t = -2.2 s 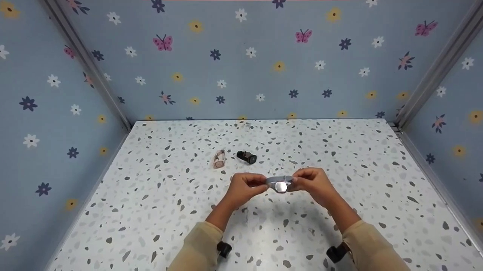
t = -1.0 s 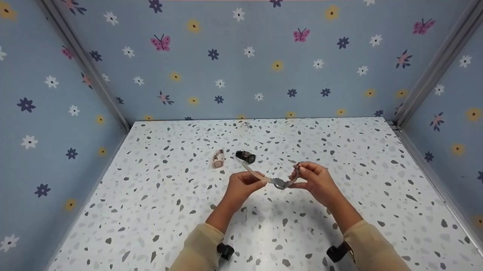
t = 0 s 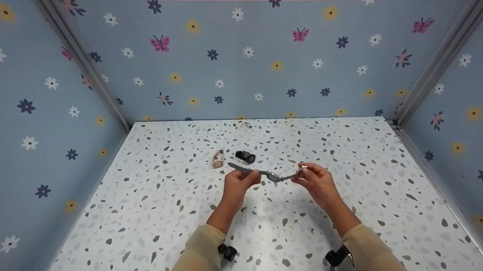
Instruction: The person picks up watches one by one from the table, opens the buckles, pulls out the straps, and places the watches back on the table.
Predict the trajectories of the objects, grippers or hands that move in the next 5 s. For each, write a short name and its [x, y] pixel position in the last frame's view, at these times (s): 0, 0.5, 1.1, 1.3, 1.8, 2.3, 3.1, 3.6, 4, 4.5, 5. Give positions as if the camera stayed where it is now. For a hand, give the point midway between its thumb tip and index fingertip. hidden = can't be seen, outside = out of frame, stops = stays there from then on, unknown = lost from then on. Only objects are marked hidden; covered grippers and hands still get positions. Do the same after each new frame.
gray-blue strap watch: [272, 177] [267, 171] [278, 172] [285, 171] [299, 176] [313, 177] [324, 181] stops
left hand: [253, 169] [247, 166] [243, 166] [248, 168] [259, 171] [273, 174] [285, 179] [283, 181] [275, 174] [249, 164] [232, 159]
right hand: [294, 164] [290, 168] [301, 163] [306, 162] [320, 165] [333, 166] [343, 171] [342, 174] [326, 171] [300, 173] [278, 168]

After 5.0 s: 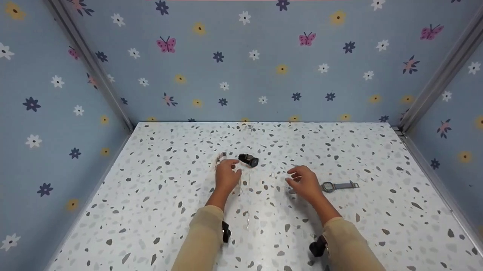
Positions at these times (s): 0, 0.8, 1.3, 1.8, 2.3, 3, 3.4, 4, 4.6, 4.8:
dark leather strap watch: [249, 160] [250, 160] [253, 167] [253, 173] [262, 178] [274, 185] [276, 185] [281, 184] stops
left hand: [235, 162] [241, 157] [244, 167] [244, 172] [251, 178] [262, 185] [266, 184] [267, 175] [271, 182] [271, 182]
right hand: [282, 173] [267, 167] [270, 168] [276, 169] [281, 175] [277, 181] [277, 184] [281, 182] stops

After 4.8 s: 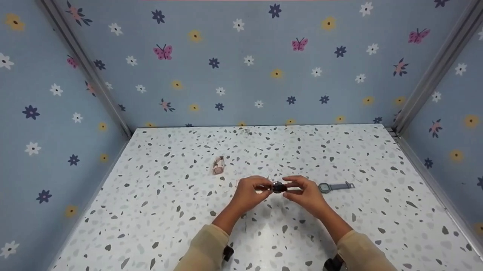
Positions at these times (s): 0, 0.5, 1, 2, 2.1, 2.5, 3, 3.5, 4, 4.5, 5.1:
dark leather strap watch: [278, 187] [278, 186] [278, 188] [277, 187] [277, 186] [278, 182] [279, 176] [279, 176] [280, 178] stops
left hand: [268, 184] [266, 184] [268, 185] [267, 183] [268, 182] [268, 179] [268, 172] stops
right hand: [277, 183] [279, 185] [277, 185] [277, 183] [277, 183] [278, 179] [280, 174] [278, 173] [279, 173] [279, 175] [278, 178]

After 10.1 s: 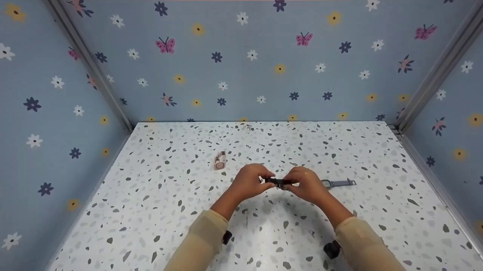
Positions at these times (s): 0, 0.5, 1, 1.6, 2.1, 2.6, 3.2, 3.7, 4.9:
left hand: [269, 177] [269, 176] [267, 175] [262, 170] [259, 166] [258, 164] [260, 164] [262, 166] [266, 171]

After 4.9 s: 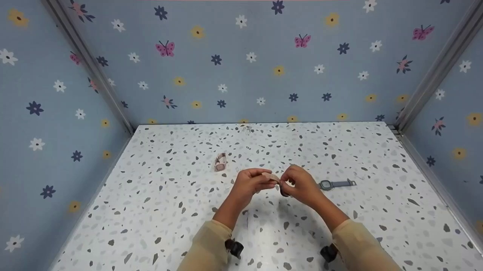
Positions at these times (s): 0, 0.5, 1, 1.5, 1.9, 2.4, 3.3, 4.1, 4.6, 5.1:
dark leather strap watch: [283, 187] [284, 189] [286, 193] [286, 190] [287, 191] [286, 189] [283, 192] [287, 193] stops

